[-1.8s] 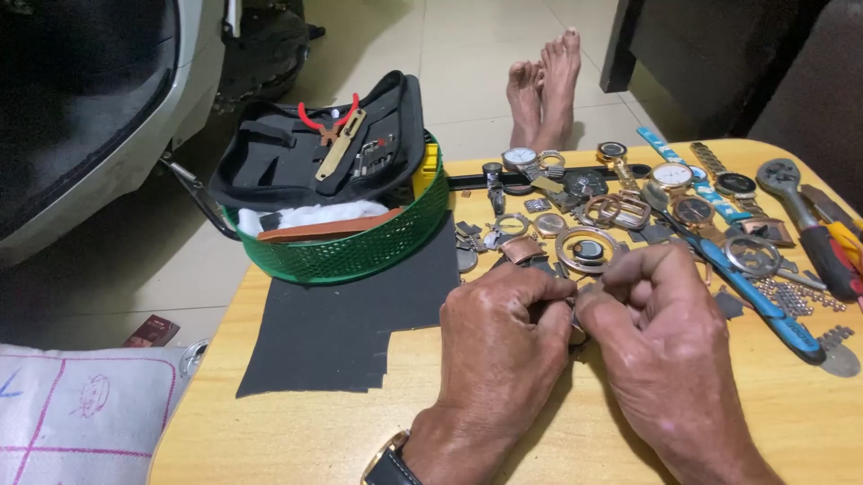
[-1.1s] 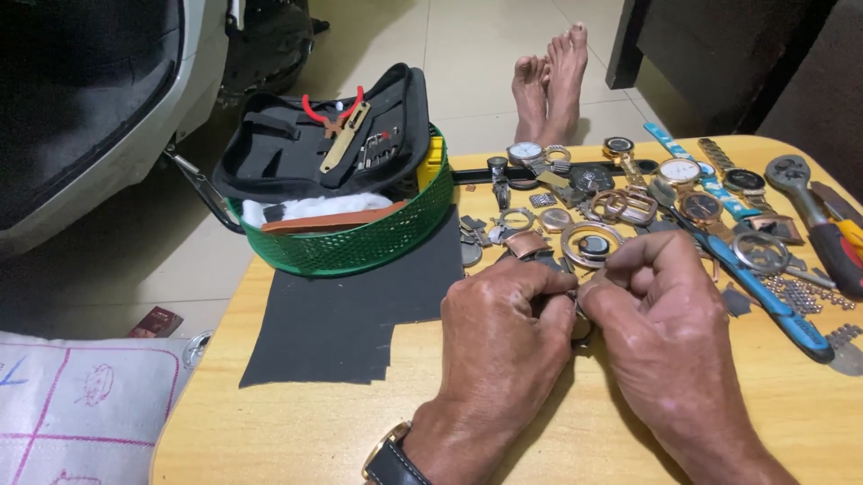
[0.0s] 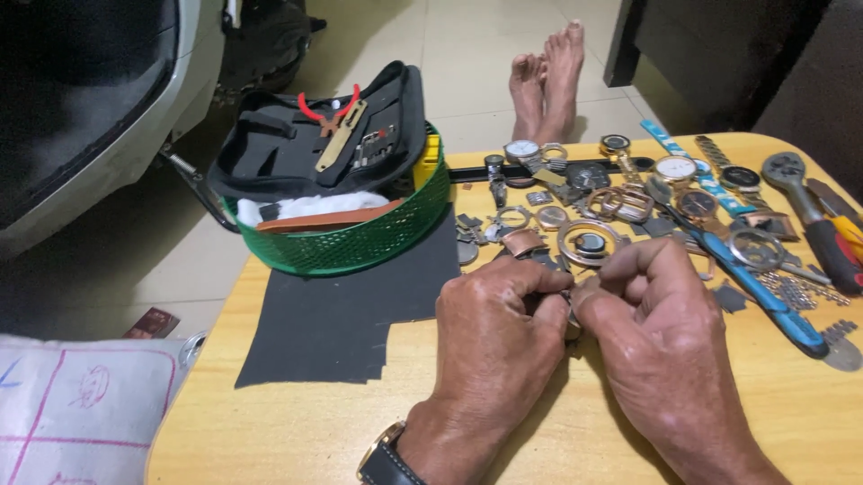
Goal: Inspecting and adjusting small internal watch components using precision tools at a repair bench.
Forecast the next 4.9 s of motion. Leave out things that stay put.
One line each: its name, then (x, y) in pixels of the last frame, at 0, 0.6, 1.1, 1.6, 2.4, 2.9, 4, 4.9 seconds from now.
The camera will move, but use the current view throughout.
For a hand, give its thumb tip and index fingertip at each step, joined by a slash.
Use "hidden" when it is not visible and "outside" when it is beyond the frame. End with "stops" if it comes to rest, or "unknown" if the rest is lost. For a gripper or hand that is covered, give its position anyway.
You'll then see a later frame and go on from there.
left hand: (551, 302)/(568, 290) (554, 306)/(569, 292) (556, 306)/(572, 296) (551, 302)/(566, 284) (558, 299)/(571, 290) (549, 297)/(559, 276) (552, 302)/(548, 231) (555, 302)/(553, 230)
right hand: (591, 296)/(597, 276) (590, 292)/(597, 267) (592, 296)/(599, 271) (611, 282)/(617, 256) (589, 298)/(609, 263) (582, 299)/(609, 271) (595, 293)/(624, 266) (598, 291)/(620, 267)

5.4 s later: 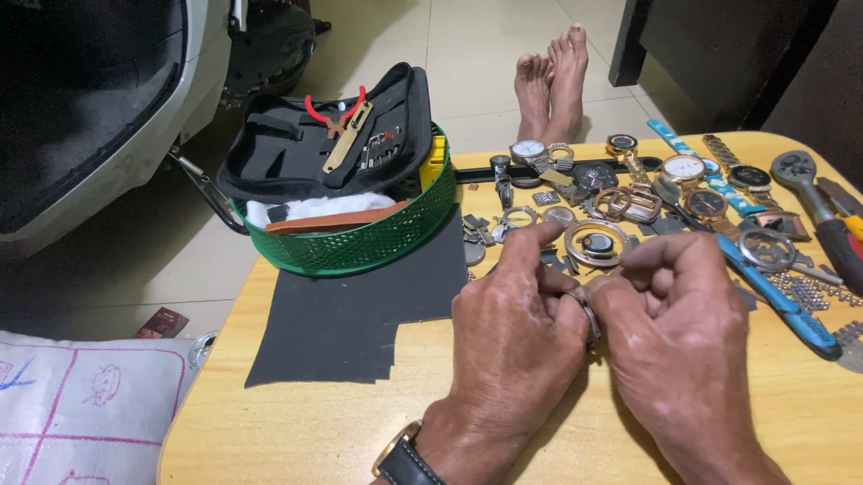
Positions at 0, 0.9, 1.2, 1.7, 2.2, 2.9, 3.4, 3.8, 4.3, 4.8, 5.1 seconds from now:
round rose-gold watch case: (592, 321) (587, 309) (582, 306) (586, 313) (590, 317) (594, 322) (590, 312) (589, 312) (586, 309) (588, 307) (580, 300)
small dark sandpaper piece: (599, 276) (606, 273) (592, 295) (592, 318) hidden hidden (601, 293) (621, 277) (614, 285) (587, 288) (578, 288)
left hand: (558, 298)/(557, 227) (559, 293)/(555, 226) (561, 286)/(560, 225) (561, 293)/(570, 233) (564, 293)/(571, 234) (564, 299)/(570, 234) (561, 297)/(564, 235) (562, 297)/(561, 235) (565, 294)/(556, 233) (570, 295)/(576, 276) (575, 295)/(579, 269)
right hand: (604, 289)/(628, 262) (623, 284)/(610, 266) (607, 307)/(601, 298) (609, 318)/(617, 287) (609, 312)/(617, 284) (613, 303)/(622, 277) (624, 293)/(621, 264) (635, 295)/(627, 264) (625, 303)/(641, 252) (615, 295)/(614, 288) (603, 298)/(607, 294)

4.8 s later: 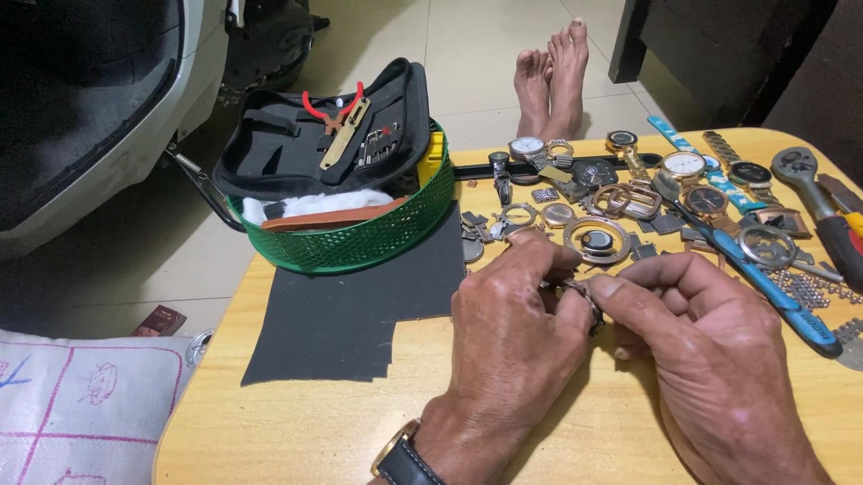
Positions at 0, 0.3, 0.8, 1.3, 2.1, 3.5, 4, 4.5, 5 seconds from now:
small dark sandpaper piece: (587, 286) (577, 285) (597, 302) (584, 307) (585, 287) (590, 288) (587, 285) (595, 283) (593, 278)
left hand: (570, 293)/(575, 273) (574, 293)/(579, 267) (569, 299)/(584, 277) (572, 296)/(581, 273) (567, 298)/(584, 293) stops
right hand: (614, 293)/(614, 285) (602, 296)/(607, 292) (613, 303)/(595, 282) (597, 308)/(582, 299) (601, 294)/(599, 307) (613, 293)/(648, 263) (613, 290)/(620, 266) (608, 301)/(614, 265) (608, 297)/(606, 278)

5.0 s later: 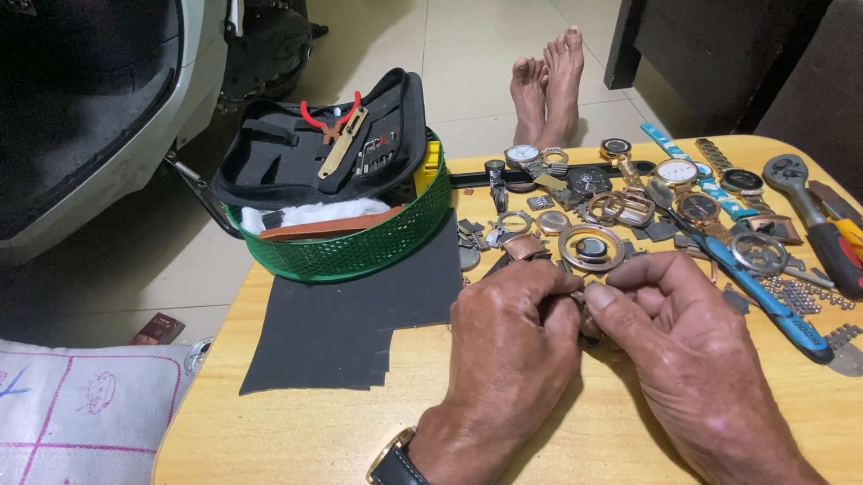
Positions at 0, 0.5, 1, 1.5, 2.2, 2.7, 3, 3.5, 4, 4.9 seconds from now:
round rose-gold watch case: (588, 318) (586, 320) (585, 316) (589, 321) (587, 316) (588, 322) (595, 319) (582, 307) (586, 278) (587, 302)
left hand: (566, 304)/(578, 297) (563, 304)/(578, 295) (562, 302)/(576, 292) (567, 308)/(581, 305) (564, 301)/(574, 296) (564, 304)/(576, 305) (567, 308)/(578, 316) (558, 294)/(577, 279) (580, 311)/(579, 244) (584, 311)/(586, 241)
right hand: (603, 303)/(601, 285) (603, 309)/(598, 286) (604, 304)/(602, 275) (600, 297)/(600, 283) (600, 301)/(601, 286) (595, 295)/(599, 281) (605, 289)/(606, 275) (600, 296)/(590, 286) (618, 294)/(602, 272) (605, 290)/(604, 290)

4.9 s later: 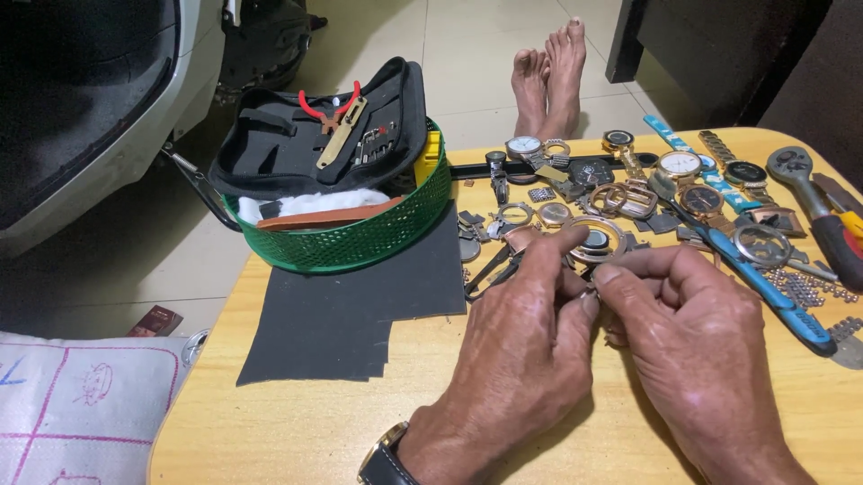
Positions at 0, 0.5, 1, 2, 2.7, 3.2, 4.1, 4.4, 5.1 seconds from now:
round rose-gold watch case: (588, 294) (591, 296) (592, 299) (595, 295) (595, 293) (595, 296) (602, 300) stops
left hand: (585, 303)/(587, 232) (582, 309)/(587, 235) (582, 311)/(587, 243) (585, 303)/(587, 241) (582, 301)/(589, 246) (584, 305)/(592, 251) (592, 310)/(602, 256) (597, 310)/(606, 259) (594, 309)/(600, 247)
right hand: (606, 283)/(604, 282) (609, 287)/(604, 293) (609, 295)/(603, 293) (617, 294)/(611, 283) (614, 289)/(608, 282) (613, 289)/(608, 282) (614, 288)/(609, 280) (617, 287)/(611, 281) (625, 302)/(618, 292)

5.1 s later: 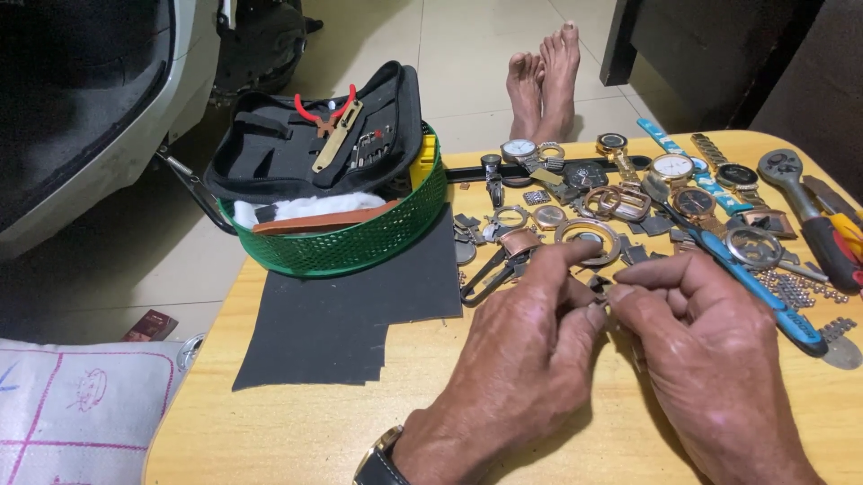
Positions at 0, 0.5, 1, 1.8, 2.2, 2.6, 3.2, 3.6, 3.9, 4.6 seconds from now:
left hand: (592, 312)/(598, 250) (599, 312)/(605, 251) (592, 318)/(601, 252) (596, 321)/(606, 272) (597, 325)/(605, 274) (599, 325)/(611, 279) (601, 330)/(611, 281) (600, 327)/(607, 279) stops
right hand: (623, 304)/(616, 294) (626, 289)/(626, 279) (633, 307)/(632, 290) (631, 302)/(640, 285) (632, 305)/(639, 287) (635, 313)/(642, 294) (633, 315)/(640, 301) (633, 313)/(644, 301) (640, 314)/(649, 296) (632, 313)/(638, 300)

